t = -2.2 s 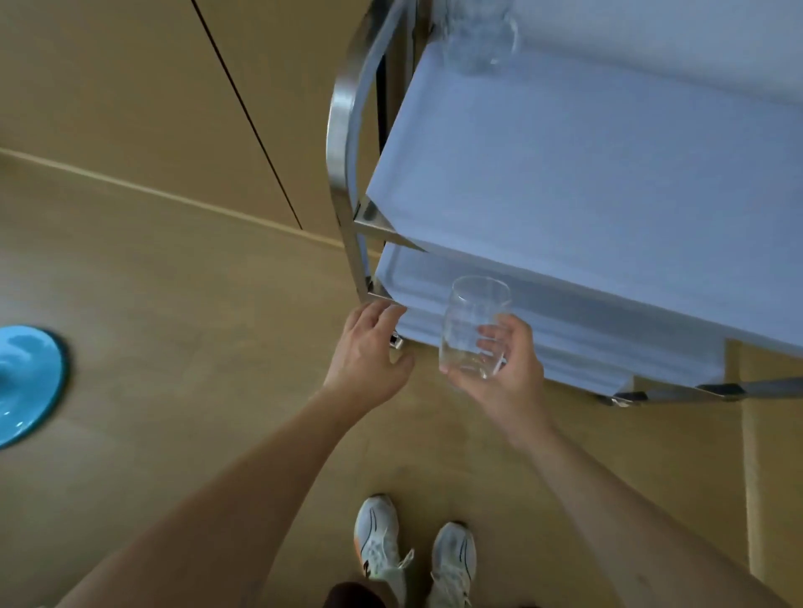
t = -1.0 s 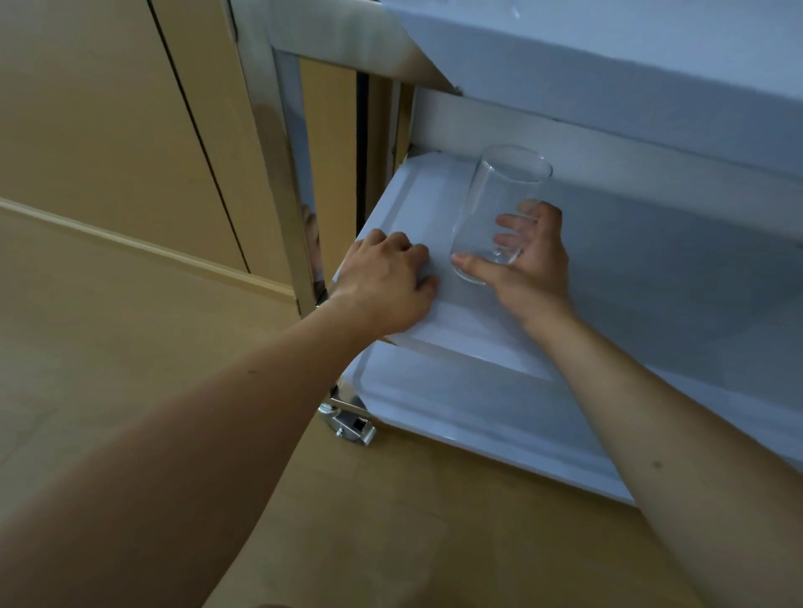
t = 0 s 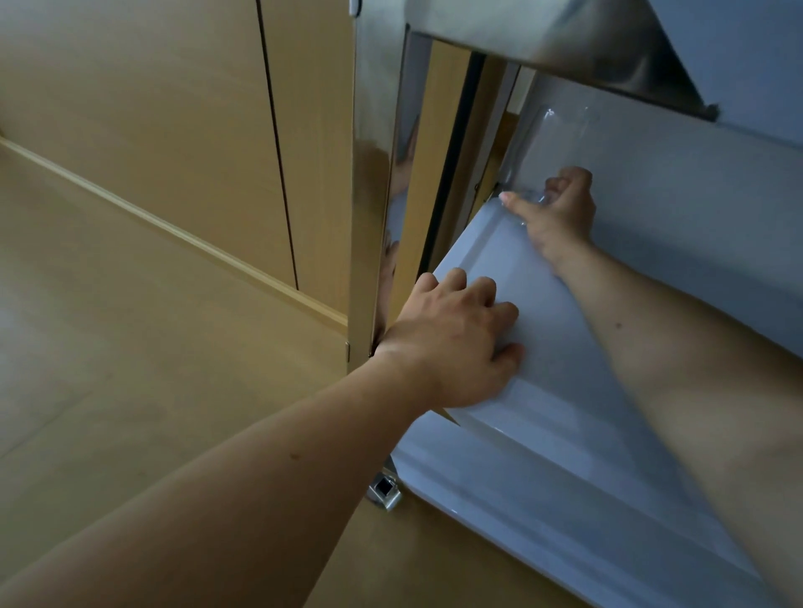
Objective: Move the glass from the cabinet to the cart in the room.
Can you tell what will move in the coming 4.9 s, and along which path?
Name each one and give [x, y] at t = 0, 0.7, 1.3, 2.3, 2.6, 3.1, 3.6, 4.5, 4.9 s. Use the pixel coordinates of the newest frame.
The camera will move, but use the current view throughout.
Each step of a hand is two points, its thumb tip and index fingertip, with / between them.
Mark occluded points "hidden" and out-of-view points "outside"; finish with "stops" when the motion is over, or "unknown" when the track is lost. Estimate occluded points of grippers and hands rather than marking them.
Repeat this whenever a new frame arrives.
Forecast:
left hand: [522, 336]/[502, 317] [524, 334]/[505, 313] [586, 417]/[530, 350] unknown
right hand: [500, 190]/[553, 176] [535, 232]/[604, 208] [650, 487]/[694, 428] unknown

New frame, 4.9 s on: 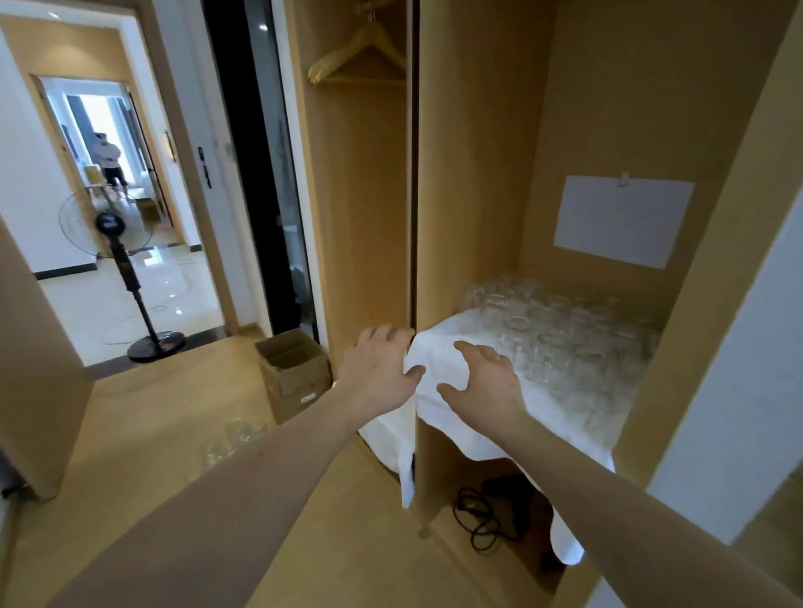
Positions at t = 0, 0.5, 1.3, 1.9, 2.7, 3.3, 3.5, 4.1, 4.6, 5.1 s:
dimpled glass mug with handle: hidden hidden hidden hidden hidden hidden hidden [559, 214] [524, 222] [564, 251]
tall clear glass: hidden hidden hidden hidden hidden hidden hidden [618, 214] [569, 238] [602, 260]
left hand: [423, 361]/[412, 330] [435, 336]/[429, 311] [506, 290]/[504, 273] [538, 273]/[540, 263] [586, 289]/[588, 282] [584, 308]/[588, 301] [587, 291]/[596, 281] [558, 202]/[555, 208] [515, 217]/[527, 225] [546, 231]/[595, 258]
right hand: [440, 381]/[457, 341] [446, 347]/[462, 317] [509, 297]/[520, 282] [552, 285]/[574, 276] [591, 294]/[609, 289] [598, 302]/[611, 295] [609, 281]/[622, 272] [596, 208]/[648, 225] [545, 244]/[584, 254] [572, 271]/[616, 278]

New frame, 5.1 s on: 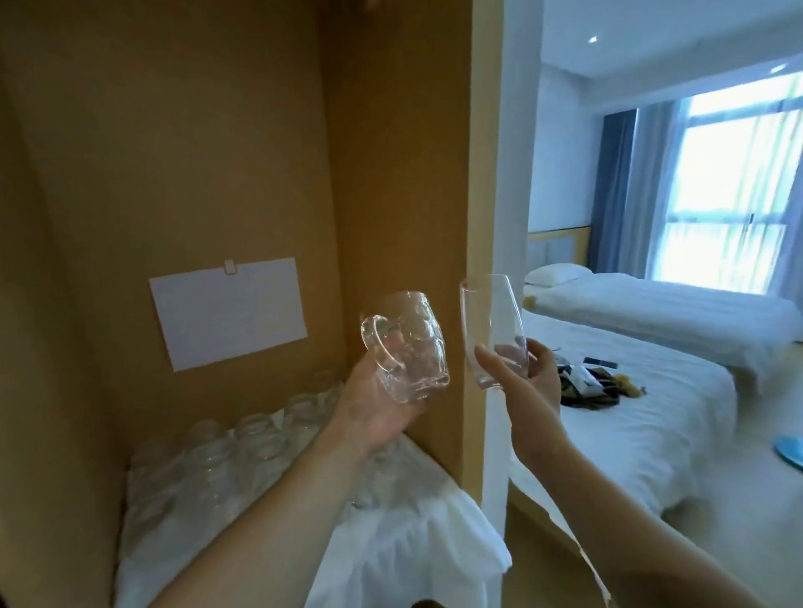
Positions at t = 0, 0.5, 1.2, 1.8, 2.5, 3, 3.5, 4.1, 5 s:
dimpled glass mug with handle: [408, 346] [673, 335] outside outside outside outside outside outside outside
tall clear glass: [493, 330] [763, 346] outside outside outside outside outside outside outside
left hand: [406, 333]/[417, 339] [725, 328]/[682, 326] outside outside outside outside outside outside outside
right hand: [475, 354]/[512, 338] [726, 368]/[772, 341] outside outside outside outside outside outside outside

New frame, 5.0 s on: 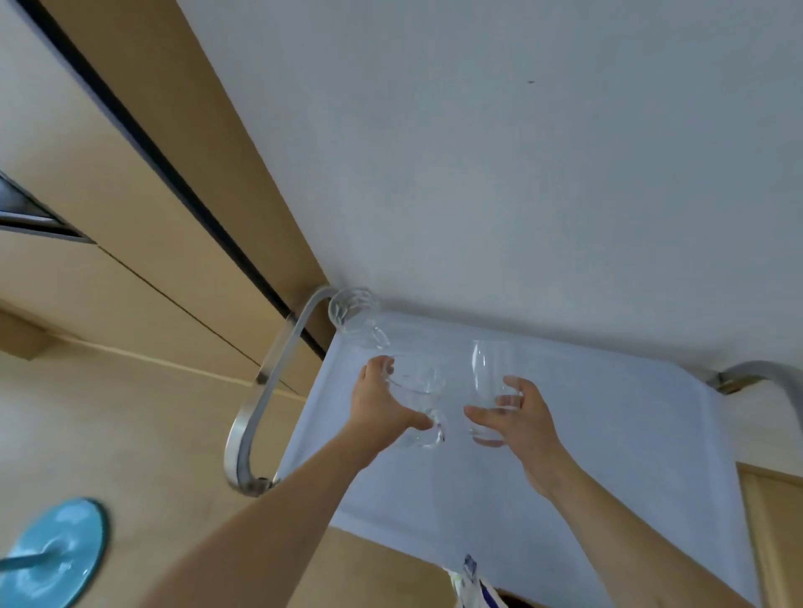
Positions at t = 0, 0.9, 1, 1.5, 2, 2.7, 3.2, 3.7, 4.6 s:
dimpled glass mug with handle: [414, 399] [417, 333] [416, 335] [414, 321] stops
tall clear glass: [494, 391] [496, 328] [489, 327] [467, 341] [374, 429] [330, 602] outside outside [371, 581]
left hand: [432, 423]/[394, 360] [428, 349]/[407, 293] [423, 349]/[406, 294] [417, 351]/[392, 283] [349, 388]/[343, 347] [324, 529]/[320, 480] outside outside/[346, 572] [383, 478]/[378, 452]
right hand: [463, 412]/[498, 379] [474, 361]/[499, 338] [467, 359]/[493, 337] [449, 373]/[482, 347] [379, 448]/[430, 413] [345, 594]/[403, 541] outside outside [391, 513]/[422, 492]

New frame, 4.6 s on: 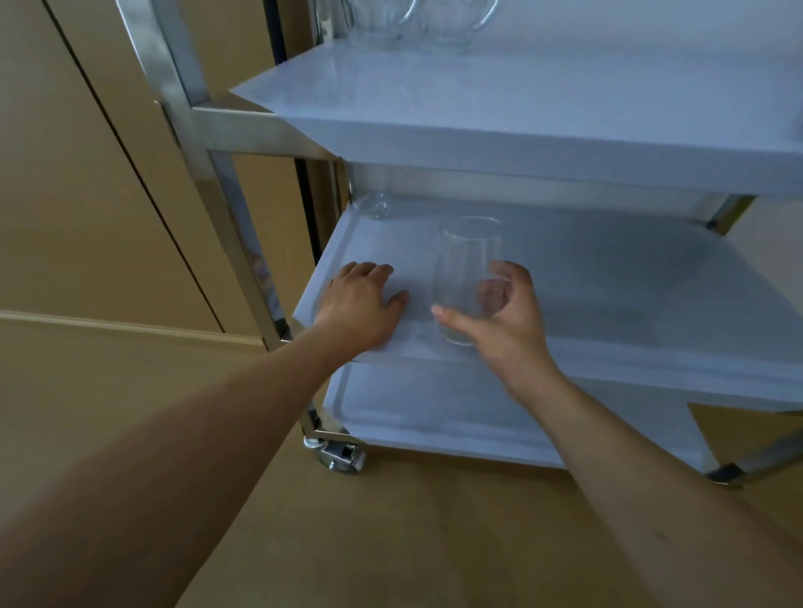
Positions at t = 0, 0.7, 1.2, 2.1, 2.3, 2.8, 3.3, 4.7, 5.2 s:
tall clear glass: [467, 280] [427, 218] [414, 185] [406, 179] [413, 187] [413, 187] hidden hidden hidden
left hand: [401, 290]/[386, 267] [401, 288]/[388, 284] [399, 287]/[386, 291] [399, 286]/[388, 284] [399, 285]/[387, 287] [399, 288]/[383, 293] [480, 324]/[455, 292] unknown
right hand: [433, 309]/[484, 268] [406, 253]/[449, 216] [396, 207]/[432, 183] [394, 198]/[446, 168] [404, 214]/[451, 179] [467, 310]/[490, 276] [545, 388]/[569, 332] unknown

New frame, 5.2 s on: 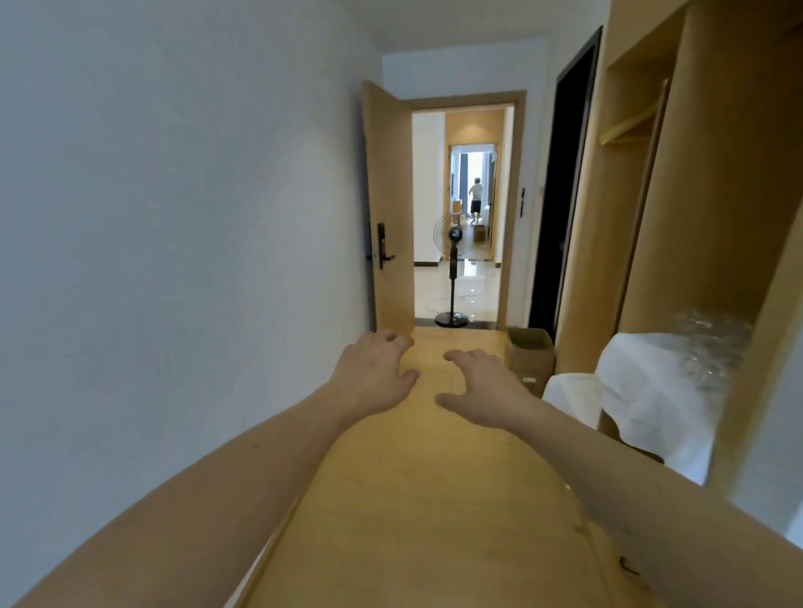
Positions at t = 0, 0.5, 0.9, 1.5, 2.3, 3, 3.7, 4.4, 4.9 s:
left hand: [417, 367]/[410, 341] [464, 352]/[460, 329] [493, 320]/[489, 302] [550, 313]/[547, 303] [612, 298]/[621, 290] [681, 297]/[698, 294] outside outside [798, 283]/outside
right hand: [433, 393]/[445, 349] [471, 368]/[484, 338] [496, 335]/[505, 314] [553, 319]/[564, 305] [615, 311]/[641, 303] [690, 311]/[715, 309] outside outside outside

